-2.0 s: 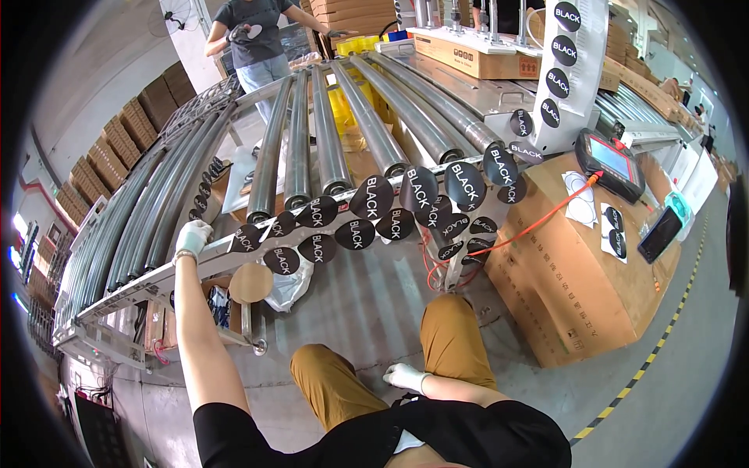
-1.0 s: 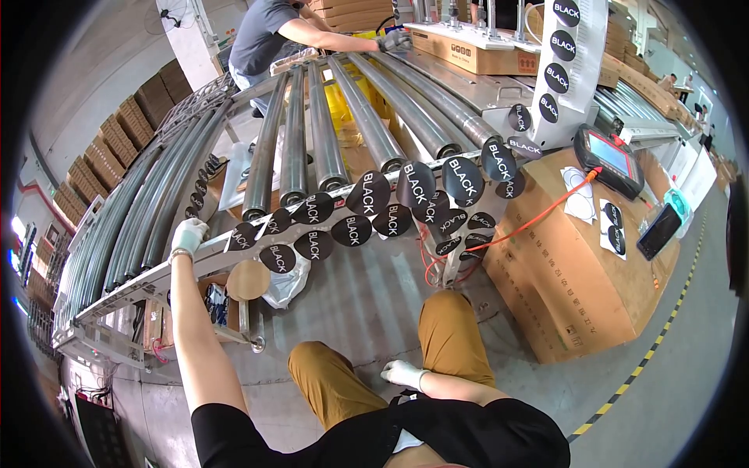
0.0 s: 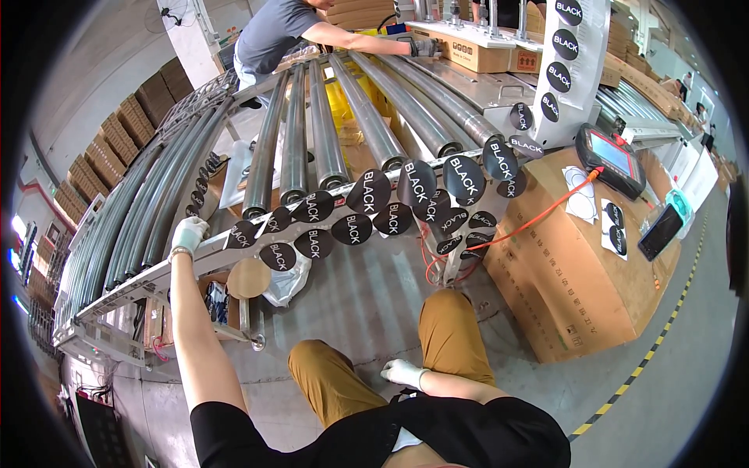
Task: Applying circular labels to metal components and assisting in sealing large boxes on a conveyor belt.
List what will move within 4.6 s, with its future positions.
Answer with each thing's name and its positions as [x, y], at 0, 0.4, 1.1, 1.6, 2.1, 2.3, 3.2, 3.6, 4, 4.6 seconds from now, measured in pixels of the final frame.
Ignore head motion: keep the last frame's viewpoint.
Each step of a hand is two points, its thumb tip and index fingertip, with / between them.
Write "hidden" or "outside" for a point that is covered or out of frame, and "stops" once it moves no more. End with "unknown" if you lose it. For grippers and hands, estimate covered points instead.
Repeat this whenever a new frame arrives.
right hand: [380, 373]/[383, 374] [381, 373]/[384, 373] [380, 374]/[383, 373] [378, 378]/[382, 378] [376, 381]/[377, 383] [385, 383]/[386, 386] [268, 188]/[279, 196] [282, 185]/[313, 158] [278, 182]/[308, 160] [275, 189]/[307, 167]

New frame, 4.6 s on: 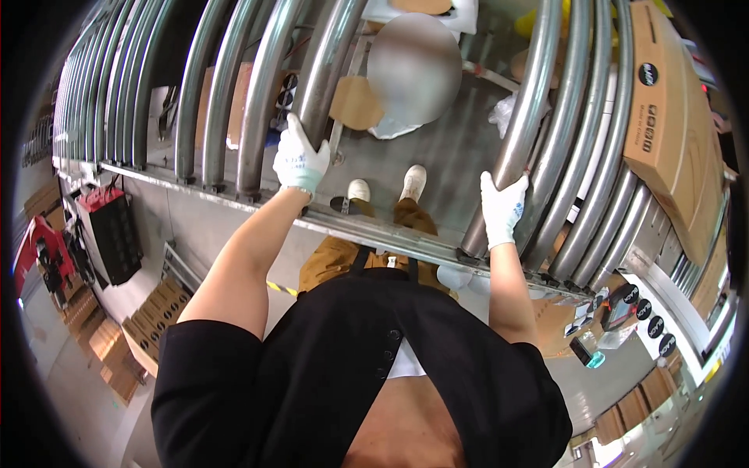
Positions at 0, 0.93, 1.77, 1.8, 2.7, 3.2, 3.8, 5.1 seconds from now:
large cardboard treadmill box: [673, 123] [673, 123] [673, 123] [673, 123] [673, 123] [629, 76] [620, 51] [629, 36]
left hand: [323, 145]/[288, 116] [325, 140]/[288, 104] [331, 133]/[302, 102] [330, 134]/[301, 103] [378, 94]/[375, 50] [443, 21]/outside [459, 13]/outside [508, 42]/[541, 27]
right hand: [485, 174]/[524, 172] [483, 163]/[521, 163] [478, 180]/[517, 183] [478, 180]/[517, 183] [514, 165]/[529, 172] [586, 86]/[578, 103] [598, 95]/[590, 98] [595, 98]/[590, 99]

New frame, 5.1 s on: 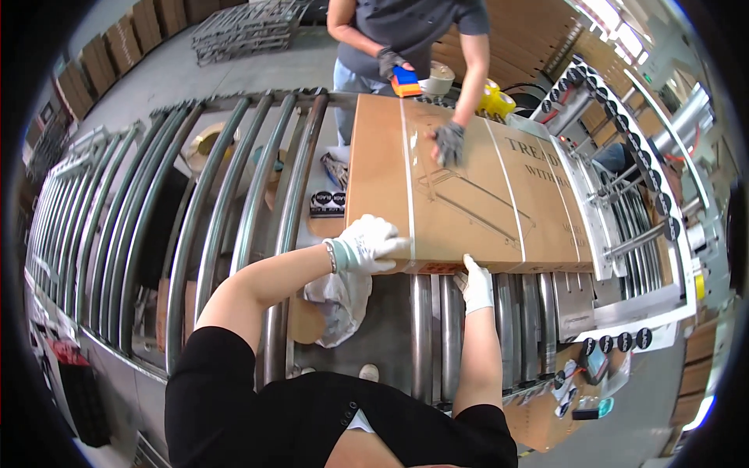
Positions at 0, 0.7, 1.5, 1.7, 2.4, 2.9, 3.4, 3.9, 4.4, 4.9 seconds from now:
large cardboard treadmill box: [474, 187] [483, 195] [500, 206] [499, 210] [513, 234] [413, 216] [413, 216] [413, 216] [413, 216] [376, 171]
blue and orange tape dispenser: [405, 81] [405, 81] hidden hidden [402, 324] [380, 234] [346, 283] [342, 294] [361, 213] [369, 227]
left hand: [389, 259]/[406, 238] [391, 264]/[411, 262] [383, 268]/[406, 266] [383, 272]/[406, 266] [381, 272]/[398, 258] [309, 306]/[312, 302] [307, 243]/[333, 255] [340, 205]/[329, 199] [367, 121]/[360, 121] [340, 158]/[327, 144]
right hand: [467, 253]/[467, 254] [453, 261]/[454, 263] [384, 262]/[376, 256] [389, 257]/[382, 250] [413, 338]/[401, 335] [397, 258]/[384, 248] [357, 332]/[368, 306] [339, 327]/[361, 296] [364, 190]/[379, 183] [364, 216]/[365, 214]

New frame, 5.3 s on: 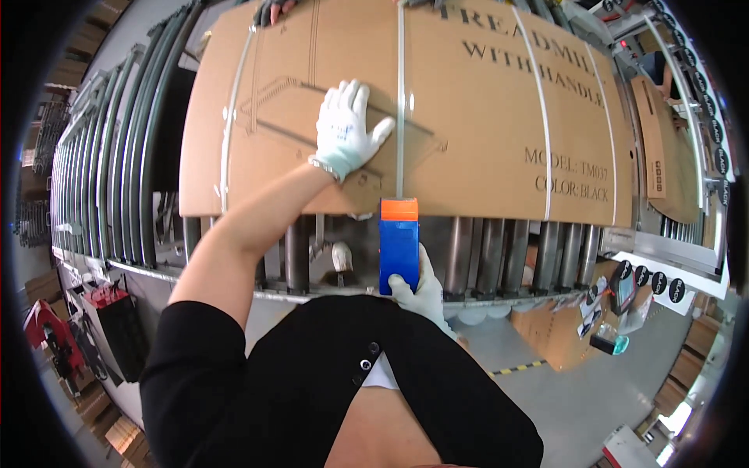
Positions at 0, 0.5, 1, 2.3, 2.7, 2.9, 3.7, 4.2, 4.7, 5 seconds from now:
large cardboard treadmill box: [421, 117] [419, 122] [412, 102] [391, 63] [433, 94] [438, 102] [447, 139] [440, 109] [411, 103] [414, 115]
blue and orange tape dispenser: [399, 243] hidden hidden outside outside outside outside outside hidden hidden
left hand: [387, 121]/[363, 88] [377, 122]/[356, 87] [370, 132]/[354, 92] [312, 124]/[300, 95] [288, 125]/[279, 99] [360, 143]/[349, 116] [447, 213]/[428, 163] [443, 216]/[425, 170] [444, 223]/[434, 187] [439, 217]/[438, 179]
right hand: [391, 276]/[418, 243] [363, 229]/[369, 209] [346, 214]/[354, 197] [456, 217]/[445, 217] [569, 205]/[555, 198] [565, 196]/[548, 195] [549, 191]/[532, 199] [464, 222]/[459, 225] [405, 203]/[395, 203] [406, 201]/[394, 198]

